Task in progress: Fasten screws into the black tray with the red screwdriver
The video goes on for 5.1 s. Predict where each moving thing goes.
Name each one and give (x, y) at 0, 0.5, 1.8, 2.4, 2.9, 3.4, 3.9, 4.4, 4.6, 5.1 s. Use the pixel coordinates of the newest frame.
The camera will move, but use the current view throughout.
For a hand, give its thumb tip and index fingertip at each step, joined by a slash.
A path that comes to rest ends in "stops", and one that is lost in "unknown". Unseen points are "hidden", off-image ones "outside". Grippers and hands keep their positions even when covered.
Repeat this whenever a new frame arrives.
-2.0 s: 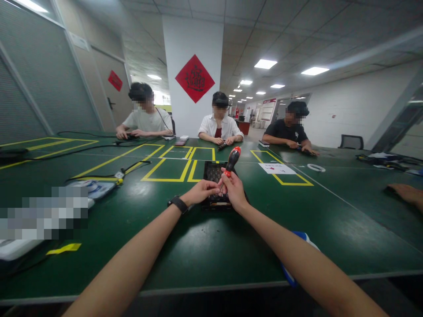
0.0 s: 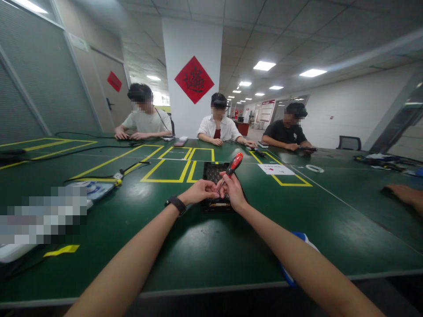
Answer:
left hand: (219, 197)/(218, 195) (220, 196)/(220, 193) (218, 195)/(217, 196) (215, 182)/(218, 193) (210, 176)/(218, 190) (218, 196)/(216, 196) stops

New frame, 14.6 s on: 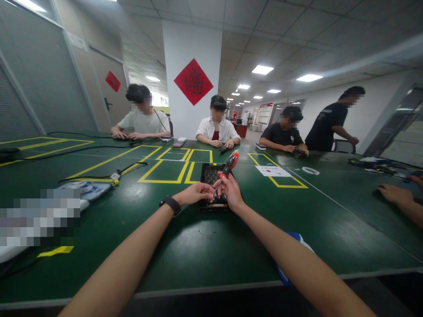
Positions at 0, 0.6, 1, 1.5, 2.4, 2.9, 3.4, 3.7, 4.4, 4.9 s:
red and black screwdriver: (226, 170) (229, 170) (228, 169) (230, 171) (230, 173) (235, 176) (231, 178) (238, 175) stops
left hand: (215, 198)/(215, 198) (216, 199)/(212, 196) (216, 197)/(217, 197) (215, 200)/(213, 198) (215, 198)/(216, 197) (207, 186)/(208, 183) (206, 186)/(208, 187) (207, 187)/(208, 185) (208, 187)/(211, 184) (206, 186)/(211, 183)
right hand: (225, 178)/(221, 174) (225, 177)/(223, 174) (225, 177)/(221, 175) (230, 176)/(223, 173) (227, 177)/(222, 176) (229, 177)/(228, 174) (225, 181)/(223, 179) (232, 176)/(229, 178) stops

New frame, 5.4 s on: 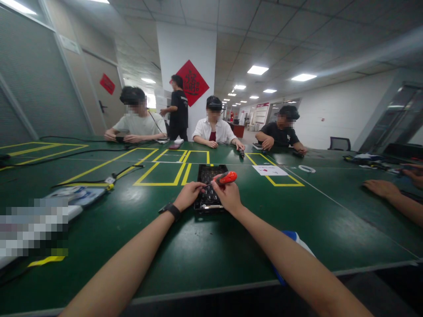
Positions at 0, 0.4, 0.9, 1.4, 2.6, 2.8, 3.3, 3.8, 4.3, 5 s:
red and black screwdriver: (222, 180) (210, 204) (214, 200) (217, 196) (245, 177) stops
left hand: (202, 187)/(207, 186) (201, 188)/(207, 187) (202, 189)/(208, 189) (201, 188)/(208, 186) (216, 191)/(217, 199) stops
right hand: (215, 184)/(215, 181) (206, 201)/(205, 199) (206, 200)/(206, 199) (209, 198)/(206, 198) (236, 174)/(236, 187) stops

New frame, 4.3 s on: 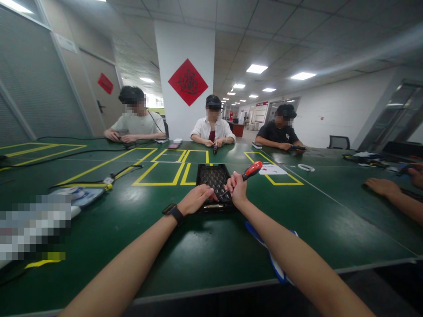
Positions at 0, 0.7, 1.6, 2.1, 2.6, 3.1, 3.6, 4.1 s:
red and black screwdriver: (245, 175) (244, 176) (244, 176) (245, 175) (242, 177) (233, 181) (233, 171) (228, 170)
left hand: (214, 189)/(217, 200) (213, 188)/(218, 200) (213, 188)/(218, 200) (203, 181)/(211, 185) (197, 188)/(202, 186) (195, 188)/(201, 187) (197, 182)/(201, 183) (220, 196)/(219, 196)
right hand: (236, 173)/(236, 186) (236, 172)/(236, 186) (235, 172)/(235, 186) (236, 172)/(236, 186) (225, 175)/(229, 179) (224, 176)/(228, 175) (226, 172)/(225, 173) (223, 176)/(221, 173)

